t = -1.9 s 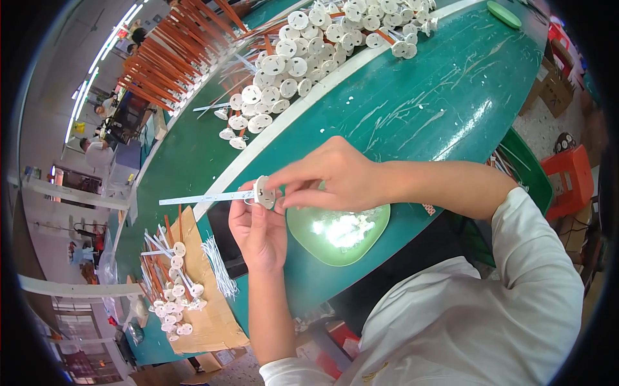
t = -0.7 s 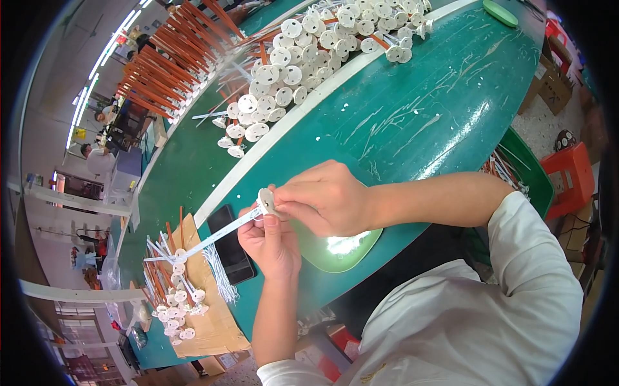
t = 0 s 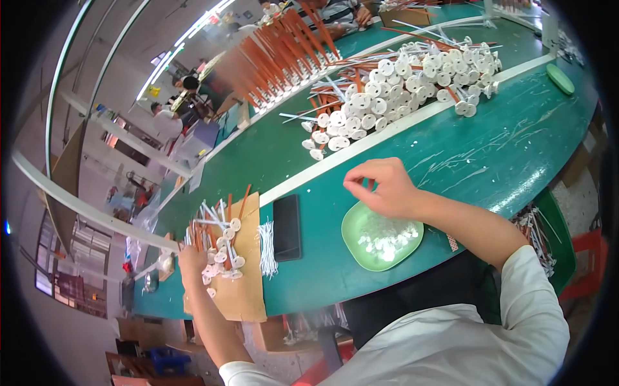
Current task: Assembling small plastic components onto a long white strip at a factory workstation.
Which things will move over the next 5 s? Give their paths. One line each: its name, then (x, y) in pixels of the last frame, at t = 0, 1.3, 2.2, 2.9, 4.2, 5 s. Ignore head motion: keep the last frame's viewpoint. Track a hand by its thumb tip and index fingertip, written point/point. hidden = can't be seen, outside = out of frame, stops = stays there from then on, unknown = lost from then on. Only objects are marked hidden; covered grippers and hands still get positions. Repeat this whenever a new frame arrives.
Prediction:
white LED strip with round base: hidden (333, 150) (328, 163) (300, 164) (318, 197) (316, 205)
left hand: (203, 248)/(196, 243) (338, 198)/(356, 180) (345, 201)/(350, 190) (342, 190)/(339, 179) (338, 204)/(346, 177) (342, 211)/(340, 183)
right hand: (351, 185)/(350, 183) (361, 200)/(355, 186) (365, 195)/(365, 189) (379, 243)/(382, 237) (366, 200)/(362, 195) (366, 203)/(364, 199)

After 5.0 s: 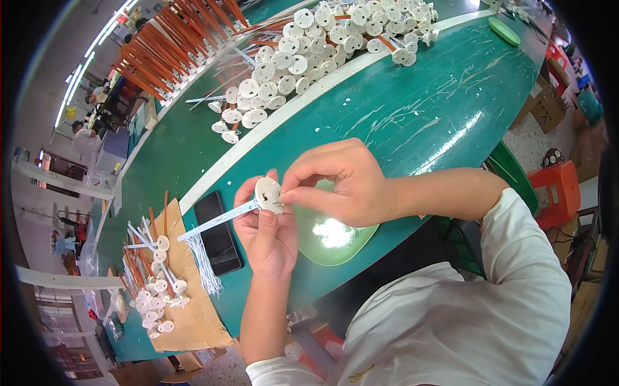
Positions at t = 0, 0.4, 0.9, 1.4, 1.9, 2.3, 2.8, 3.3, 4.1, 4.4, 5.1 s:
white LED strip with round base: (228, 216) (212, 221) (204, 219) (215, 227) (202, 228) hidden hidden hidden hidden hidden hidden
white LED strip with round base: hidden hidden hidden hidden hidden hidden hidden (208, 67) (241, 131) (230, 145) (212, 140)
left hand: (263, 215)/(252, 176) (271, 215)/(251, 179) (260, 213)/(246, 182) (263, 217)/(245, 185) (267, 218)/(248, 189) (147, 224)/(148, 224) (180, 190)/(184, 194) (239, 167)/(258, 169) (310, 186)/(317, 170) (296, 195)/(309, 183) (261, 213)/(268, 180)
right hand: (292, 197)/(289, 192) (293, 201)/(287, 196) (287, 201)/(280, 194) (287, 201)/(284, 196) (293, 209)/(284, 201) (294, 171)/(290, 156) (277, 158)/(274, 150) (265, 96)/(258, 95) (324, 170)/(303, 167) (310, 181)/(284, 181) (292, 197)/(281, 192)

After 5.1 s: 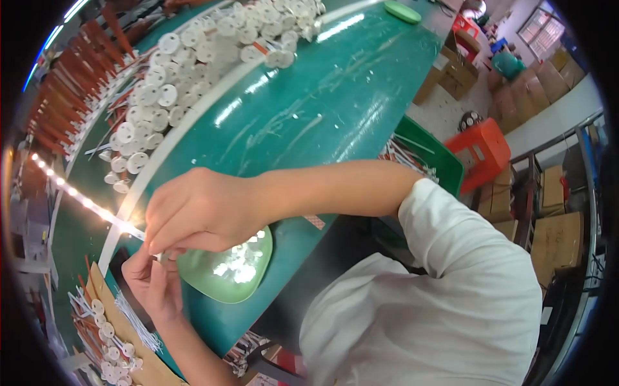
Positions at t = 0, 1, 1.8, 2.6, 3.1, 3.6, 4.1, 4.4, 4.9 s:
white LED strip with round base: (92, 206) (107, 220) (115, 216) (131, 276) (125, 273) (129, 276) (120, 272) (93, 266) hidden
left hand: (156, 267)/(157, 229) (141, 230)/(141, 212) (161, 232)/(157, 214) (163, 265)/(148, 234) (166, 264)/(150, 233) (170, 256)/(152, 232) (179, 248)/(157, 229) (141, 240)/(121, 224) (97, 332)/(96, 342)
right hand: (176, 245)/(160, 245) (235, 244)/(227, 245) (223, 250)/(215, 246) (182, 242)/(176, 237) (187, 248)/(177, 245) (187, 240)/(181, 236) (198, 236)/(182, 235) (176, 231)/(159, 220) (185, 220)/(181, 217)

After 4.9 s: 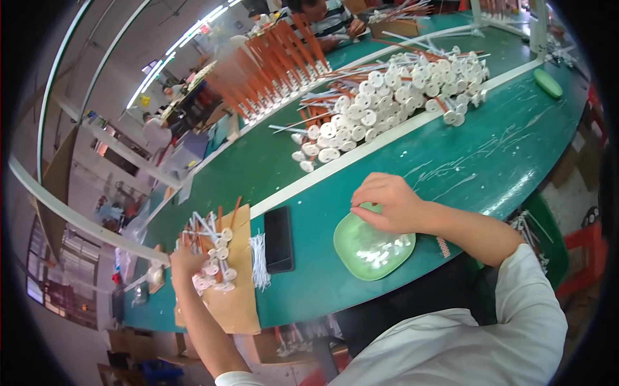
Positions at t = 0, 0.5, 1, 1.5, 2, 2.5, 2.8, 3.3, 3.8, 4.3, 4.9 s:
white LED strip with round base: hidden hidden hidden (334, 113) (301, 178) (308, 173) (289, 180) (297, 183) (301, 183) stops
left hand: (205, 249)/(196, 255) (329, 191)/(329, 196) (322, 189)/(330, 198) (331, 196)/(337, 197) (344, 219)/(352, 212) (335, 206)/(343, 196) (325, 196)/(331, 189) (327, 201)/(334, 192) (329, 202)/(337, 195) (335, 204)/(339, 196) (334, 210)/(339, 201)
right hand: (361, 208)/(360, 204) (349, 147)/(345, 142) (370, 88)/(373, 81) (366, 159)/(360, 151) (357, 214)/(347, 213) (359, 205)/(351, 198) (375, 260)/(371, 256) (369, 242)/(368, 242) (370, 243)/(364, 244) (363, 234)/(362, 234) (365, 244)/(353, 245)

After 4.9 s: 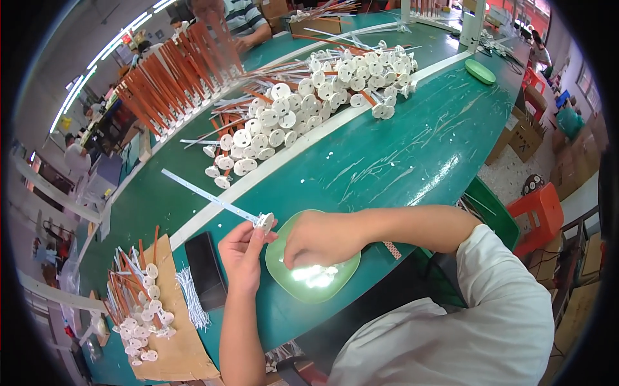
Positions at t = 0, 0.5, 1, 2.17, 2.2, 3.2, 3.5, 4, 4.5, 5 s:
white LED strip with round base: (219, 202) (214, 201) (196, 247) (213, 261) (214, 260) (213, 263) (211, 266) (140, 217) hidden hidden
left hand: (258, 229)/(262, 219) (258, 229)/(260, 219) (268, 241)/(253, 213) (269, 252)/(258, 225) (270, 252)/(258, 226) (267, 252)/(256, 230) (268, 247)/(254, 231) (191, 242)/(192, 237) (133, 312)/(126, 317) (161, 207)/(149, 206)
right hand: (302, 262)/(289, 266) (301, 271)/(297, 270) (294, 253)/(286, 251) (282, 242)/(280, 238) (282, 242)/(280, 237) (285, 248)/(282, 242) (284, 245)/(281, 241) (281, 207)/(273, 193) (297, 203)/(306, 203) (293, 208)/(306, 206)

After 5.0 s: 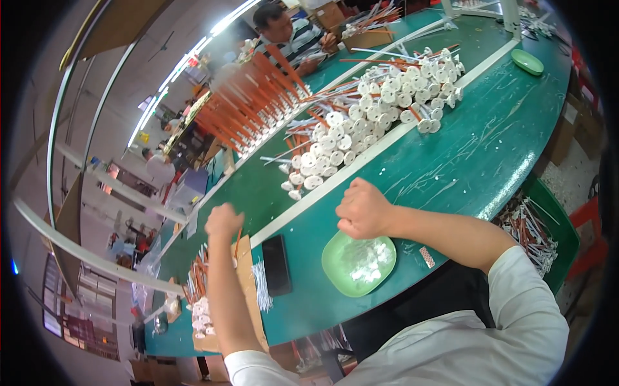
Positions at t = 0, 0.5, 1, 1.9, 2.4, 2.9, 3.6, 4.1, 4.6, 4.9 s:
white LED strip with round base: hidden (326, 111) (309, 191) (296, 205) (284, 203) (262, 222) (286, 236) (278, 243) (272, 254) (277, 246)
left hand: (244, 213)/(234, 213) (335, 115)/(331, 115) (330, 230)/(325, 216) (334, 242)/(327, 228) (316, 235)/(319, 220) (321, 232)/(317, 220) (314, 234)/(317, 218) (319, 236)/(314, 217) (328, 241)/(320, 222) (330, 245)/(321, 225)
right hand: (346, 218)/(357, 217) (343, 210)/(350, 210) (330, 224)/(326, 214) (336, 237)/(323, 233) (334, 230)/(322, 220) (365, 265)/(353, 259) (330, 225)/(328, 226) (333, 230)/(331, 225) (337, 236)/(331, 234) (339, 243)/(333, 241)

